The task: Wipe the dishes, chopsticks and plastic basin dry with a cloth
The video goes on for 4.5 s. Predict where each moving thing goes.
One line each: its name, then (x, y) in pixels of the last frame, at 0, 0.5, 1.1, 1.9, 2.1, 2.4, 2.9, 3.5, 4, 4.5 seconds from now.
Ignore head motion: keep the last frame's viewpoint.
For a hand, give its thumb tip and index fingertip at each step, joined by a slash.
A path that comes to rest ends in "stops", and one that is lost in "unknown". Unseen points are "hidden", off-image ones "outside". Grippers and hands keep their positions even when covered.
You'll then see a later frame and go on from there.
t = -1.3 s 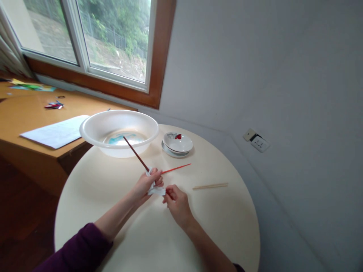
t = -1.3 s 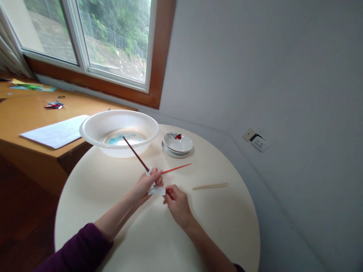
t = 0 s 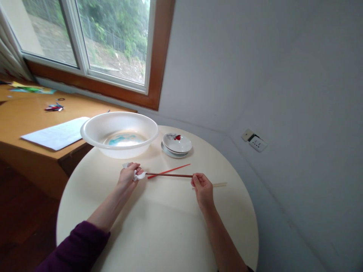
dark red-brown chopstick: (168, 175) (184, 183) (202, 182) (213, 176) (180, 167) (170, 170) (166, 173) (167, 174) (160, 175) (160, 174)
white cloth: (138, 174) (152, 181) (159, 180) (161, 173) (165, 175) (165, 176) (167, 175) (169, 175) (168, 178) (165, 176)
left hand: (143, 163)/(131, 167) (155, 173)/(148, 178) (158, 171)/(158, 170) (161, 178)/(162, 172) (161, 184)/(165, 174) (163, 188)/(167, 177) (158, 186)/(167, 172) (172, 186)/(172, 180) (172, 181)/(169, 185) (169, 176)/(168, 178)
right hand: (193, 175)/(193, 176) (178, 181)/(177, 181) (185, 177)/(183, 178) (195, 179)/(189, 180) (185, 182)/(180, 182) (177, 184)/(171, 178) (177, 186)/(170, 173) (175, 185)/(172, 184) (172, 187)/(175, 194) (174, 186)/(176, 194)

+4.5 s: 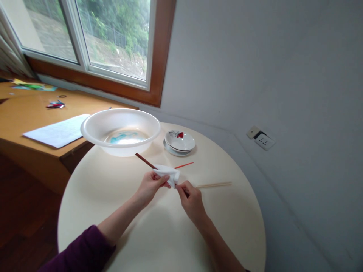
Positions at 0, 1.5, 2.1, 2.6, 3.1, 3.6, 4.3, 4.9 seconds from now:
dark red-brown chopstick: (162, 174) (179, 174) (183, 175) (183, 176) (185, 174) (185, 178) (184, 182) (180, 173)
white cloth: (168, 175) (149, 159) (152, 163) (152, 165) (142, 172) (152, 168) (165, 185) (163, 181)
left hand: (172, 176)/(171, 178) (150, 157)/(149, 159) (151, 162)/(147, 160) (153, 163)/(147, 163) (146, 157)/(142, 165) (159, 172)/(156, 175) (162, 187)/(165, 188) (160, 183)/(161, 183)
right hand: (178, 185)/(180, 194) (190, 177)/(192, 182) (192, 177)/(189, 177) (191, 178)/(187, 176) (193, 177)/(190, 176) (190, 178)/(187, 179) (187, 179)/(184, 182) (195, 177)/(191, 173)

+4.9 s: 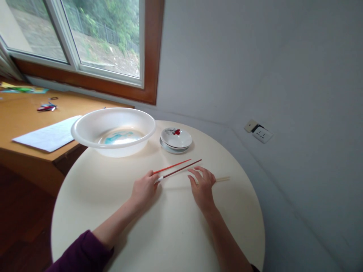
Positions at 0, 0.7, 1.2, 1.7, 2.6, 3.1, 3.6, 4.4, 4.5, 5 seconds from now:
dark red-brown chopstick: (177, 171) (172, 169) stops
white cloth: (159, 180) (157, 176) (159, 174) (159, 174) (158, 174) (140, 169) (142, 173) stops
left hand: (156, 182)/(158, 182) (154, 178)/(155, 178) (155, 178)/(156, 178) (156, 177)/(156, 177) (155, 176)/(156, 177) (139, 171)/(139, 174) (141, 180)/(139, 179) (144, 179)/(143, 179) stops
right hand: (192, 174)/(188, 171) (193, 174)/(189, 174) (193, 174)/(189, 175) (193, 175)/(188, 175) (192, 175)/(187, 176) (191, 175)/(187, 175) (191, 175)/(187, 176) (189, 177)/(184, 177) (186, 177)/(181, 177) (174, 178)/(169, 174)

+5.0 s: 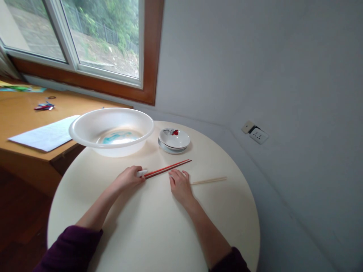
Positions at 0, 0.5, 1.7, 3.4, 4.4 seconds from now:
dark red-brown chopstick: (168, 169) (167, 169) (175, 167) stops
white cloth: (142, 172) (143, 174) (141, 175) (155, 176) (153, 176)
left hand: (143, 179)/(141, 178) (144, 180)/(147, 176) (144, 168)/(144, 166) (156, 173)/(160, 165) (155, 173)/(157, 168)
right hand: (172, 178)/(167, 174) (171, 178)/(166, 174) (196, 183)/(196, 186) (200, 175)/(197, 176) (197, 176)/(194, 178)

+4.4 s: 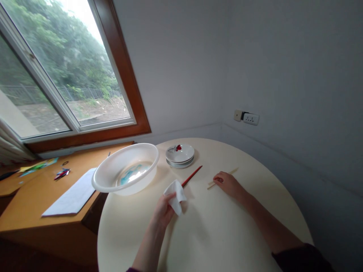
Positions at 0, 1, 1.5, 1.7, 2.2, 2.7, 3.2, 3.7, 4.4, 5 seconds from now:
white cloth: (176, 196) (175, 195) (175, 196) (175, 195) (174, 196) (175, 196) (177, 198) (180, 195) (172, 206) (165, 202)
pale wooden chopstick: (223, 178) (224, 181) (221, 182) (221, 183) (223, 177) (222, 173) (195, 174) (180, 190) (168, 195) (171, 194)
pale wooden chopstick: (223, 180) (223, 180) (222, 188) (225, 190) (229, 193) stops
left hand: (176, 193)/(176, 188) (170, 187)/(175, 183) (169, 187)/(175, 183) (169, 187)/(175, 184) (173, 189)/(175, 185) (177, 194)/(175, 189) (175, 194)/(175, 187) (178, 200)/(179, 191) (169, 184)/(164, 199) (161, 183)/(157, 197)
right hand: (215, 180)/(213, 182) (214, 184)/(212, 185) (211, 189)/(210, 191) (210, 189)/(210, 191) (209, 178)/(208, 181) (210, 175)/(205, 175) (203, 188)/(199, 190) (189, 211)/(186, 214) (185, 208)/(184, 212) (189, 199)/(190, 204)

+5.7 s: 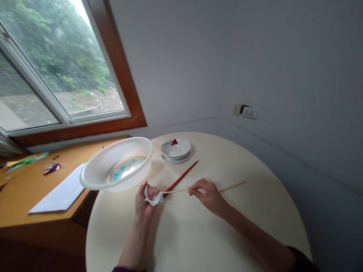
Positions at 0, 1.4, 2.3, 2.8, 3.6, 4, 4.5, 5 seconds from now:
white cloth: (153, 198) (157, 199) (157, 199) (158, 200) (160, 198) stops
pale wooden chopstick: (173, 192) (179, 189) (179, 190) (180, 190) (183, 190) (185, 191) (186, 191) (187, 188)
left hand: (148, 182)/(143, 195) (157, 181)/(151, 194) (156, 180)/(151, 192) (156, 181)/(151, 192) (157, 179)/(153, 192) (158, 179)/(156, 191) (158, 180)/(158, 189) (159, 180)/(159, 187)
right hand: (188, 189)/(190, 194) (196, 180)/(200, 183) (194, 183)/(198, 185) (194, 185)/(198, 187) (186, 190)/(186, 188) (186, 192)/(183, 191) (185, 194)/(181, 192) (188, 188)/(183, 187)

